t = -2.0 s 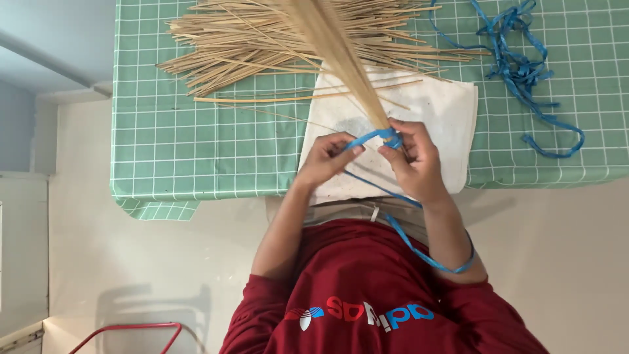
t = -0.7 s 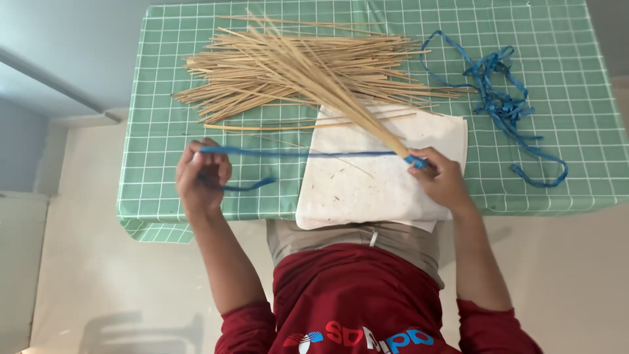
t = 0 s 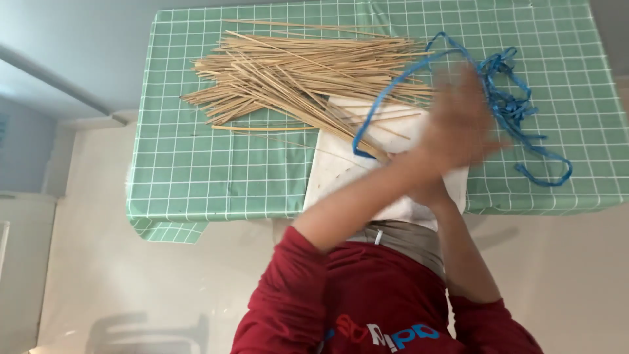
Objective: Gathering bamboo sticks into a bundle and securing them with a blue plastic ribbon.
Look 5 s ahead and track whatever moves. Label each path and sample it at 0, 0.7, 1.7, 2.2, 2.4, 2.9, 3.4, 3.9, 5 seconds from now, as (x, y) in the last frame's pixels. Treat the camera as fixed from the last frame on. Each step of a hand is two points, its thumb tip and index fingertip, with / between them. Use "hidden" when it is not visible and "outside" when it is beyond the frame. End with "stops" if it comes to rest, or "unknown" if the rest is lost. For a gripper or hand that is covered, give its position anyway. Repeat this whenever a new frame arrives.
bundle of bamboo sticks: (313, 114) (331, 92) (335, 104) (318, 108) (302, 110) (336, 105) (305, 112) (299, 116) (329, 111)
blue plastic ribbon: (388, 90) (364, 71) (355, 86) (378, 91) (350, 87) (379, 97) (356, 92) (377, 88) (413, 134)
left hand: (511, 144)/(487, 83) (351, 163)/(336, 144) (344, 170)/(347, 153) (365, 163)/(336, 163) (369, 164)/(345, 145) (361, 175)/(354, 163) (365, 170)/(335, 157) (374, 170)/(359, 142) (376, 163)/(373, 162)
right hand: (391, 174)/(388, 158) (390, 174)/(393, 159) (380, 176)/(379, 164) (369, 181)/(369, 169) (368, 187)/(368, 173) (375, 175)/(377, 163) (368, 185)/(368, 172) (372, 195)/(371, 180) (372, 185)/(381, 169)

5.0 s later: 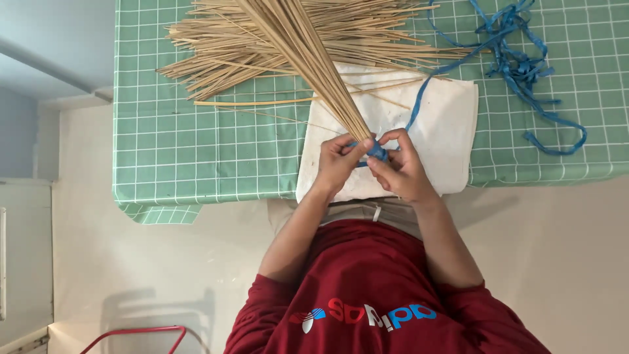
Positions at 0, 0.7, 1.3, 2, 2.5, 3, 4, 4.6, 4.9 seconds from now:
bundle of bamboo sticks: (322, 79) (314, 83) (307, 83) (354, 72) (296, 69) (280, 86) (270, 100) (247, 100) (263, 86)
blue plastic ribbon: (418, 103) (419, 116) (436, 135) (431, 127) (326, 91) (412, 89) (376, 85) (366, 73) (365, 61)
left hand: (376, 137)/(373, 136) (352, 135)/(351, 138) (358, 136)/(357, 147) (360, 141)/(365, 143) (363, 121)/(370, 115) (395, 144)/(387, 145) (361, 150)/(367, 146) (359, 161)/(349, 157) (363, 158)/(359, 148)
right hand: (371, 162)/(381, 144) (372, 152)/(366, 145) (366, 151)/(371, 147) (380, 138)/(381, 134) (370, 145)/(364, 143) (371, 160)/(390, 179) (361, 164)/(358, 161) (366, 171)/(358, 175) (365, 167)/(362, 166)

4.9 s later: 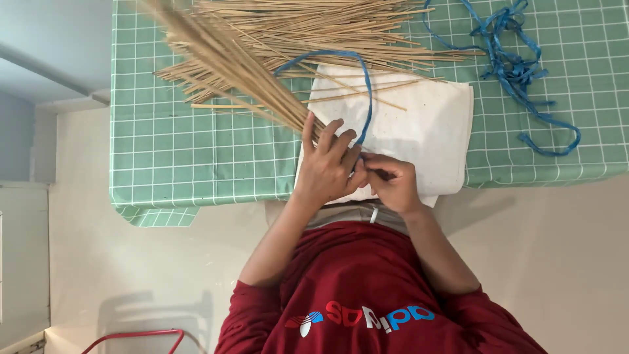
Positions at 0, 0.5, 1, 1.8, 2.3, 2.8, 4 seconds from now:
bundle of bamboo sticks: (260, 88) (264, 91) (362, 74) (267, 88) (248, 97) (262, 92) (331, 74)
blue plastic ribbon: (362, 64) (336, 94) (330, 115) (394, 122) (414, 118) (408, 118) (379, 144)
left hand: (360, 160)/(356, 150) (366, 162)/(366, 155) (368, 158)/(362, 171) (384, 142)/(384, 144) (373, 153)/(369, 147) (365, 161)/(360, 155) (356, 142)/(356, 147)
right hand: (362, 169)/(360, 168) (362, 170)/(360, 170) (396, 156)/(399, 153) (366, 170)/(364, 173) (367, 175)/(368, 180) (367, 176)/(368, 188) (386, 157)/(385, 155)

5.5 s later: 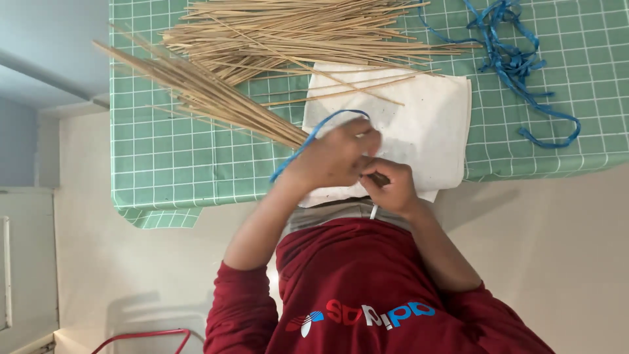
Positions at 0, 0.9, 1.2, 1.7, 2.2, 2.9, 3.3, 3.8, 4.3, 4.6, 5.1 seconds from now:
bundle of bamboo sticks: (241, 110) (228, 124) (245, 104) (270, 86) (274, 98) (388, 74) (387, 72) (280, 87) (286, 86) (268, 96) (265, 107)
blue plastic ribbon: (329, 118) (350, 119) (369, 171) (382, 116) (397, 157) (380, 139) (369, 151) (378, 86) (398, 111) (409, 164) (379, 213)
left hand: (371, 160)/(372, 154) (361, 173)/(373, 163) (364, 154)/(368, 157) (358, 147)/(364, 148) (360, 161)/(347, 125) (332, 149)/(321, 156) (329, 177)/(328, 177) (374, 141)/(374, 142) (374, 141)/(383, 131) (373, 151)/(372, 153) (377, 196)/(376, 200)
right hand: (363, 174)/(368, 174) (371, 186)/(373, 181) (371, 179)/(373, 179) (377, 174)/(379, 172) (371, 183)/(375, 178) (419, 155)/(428, 158) (412, 143)/(418, 150) (367, 171)/(370, 169) (372, 173)/(375, 173) (371, 175)/(373, 174) (368, 182)/(368, 182)

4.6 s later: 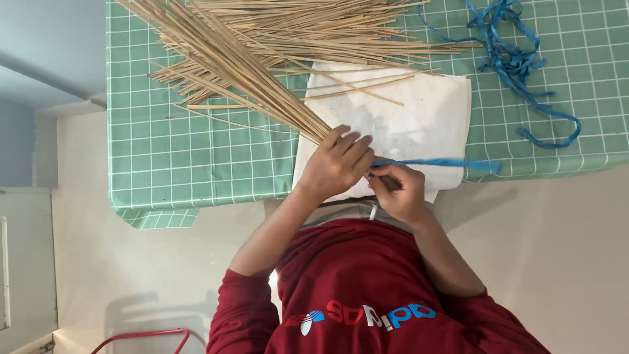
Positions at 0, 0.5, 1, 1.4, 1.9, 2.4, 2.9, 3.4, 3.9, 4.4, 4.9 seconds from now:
bundle of bamboo sticks: (265, 93) (261, 104) (254, 109) (269, 92) (269, 90) (287, 88) (356, 78) (367, 80) (345, 84) (383, 79) (361, 75)
blue plastic ribbon: (408, 162) (378, 212) (388, 139) (381, 141) (384, 151) (369, 167) (389, 158) (392, 144) (387, 157) (402, 145) (391, 145)
left hand: (372, 150)/(371, 151) (376, 195)/(375, 200) (364, 143)/(377, 128) (375, 147)/(370, 150) (378, 167)/(371, 162) (368, 196)/(371, 186) (377, 178)/(379, 187) (328, 158)/(342, 145) (375, 153)/(369, 151) (337, 175)/(347, 169) (374, 194)/(366, 203)
right hand: (370, 173)/(372, 172) (367, 181)/(367, 181) (366, 178)/(369, 175) (375, 173)/(379, 175) (375, 177)/(384, 183) (382, 180)/(386, 178) (396, 167)/(407, 170) (406, 161)/(418, 164) (389, 165)/(398, 169) (411, 156)/(420, 160) (397, 154)/(403, 156)

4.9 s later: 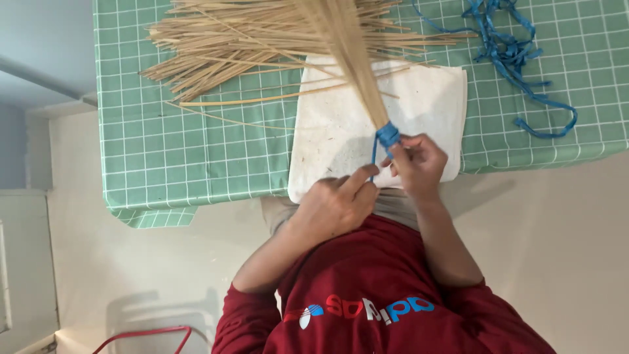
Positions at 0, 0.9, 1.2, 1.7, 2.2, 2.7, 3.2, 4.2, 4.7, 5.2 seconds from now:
bundle of bamboo sticks: (356, 67) (279, 76) (243, 100) (255, 89) (336, 73) (315, 64) (273, 68) (274, 105) (274, 110) (273, 110)
blue plastic ribbon: (386, 137) (361, 140) (356, 163) (368, 154) (379, 146) (376, 135) (354, 123) (360, 131) (362, 125) (359, 123)
left hand: (370, 187)/(362, 197) (372, 151)/(367, 158) (384, 93)/(375, 109) (401, 123)/(394, 141) (375, 156)/(381, 131) (370, 143)/(361, 141) (370, 129)/(335, 91) (357, 125)/(352, 126) (357, 128)/(349, 110) (356, 122)/(355, 117)
right hand: (393, 147)/(399, 149) (365, 147)/(371, 152) (359, 167)/(355, 172) (376, 167)/(378, 179) (386, 151)/(396, 156) (383, 143)/(385, 147) (374, 143)/(371, 150) (355, 144)/(360, 151) (362, 113)/(368, 105) (353, 119)/(356, 116)

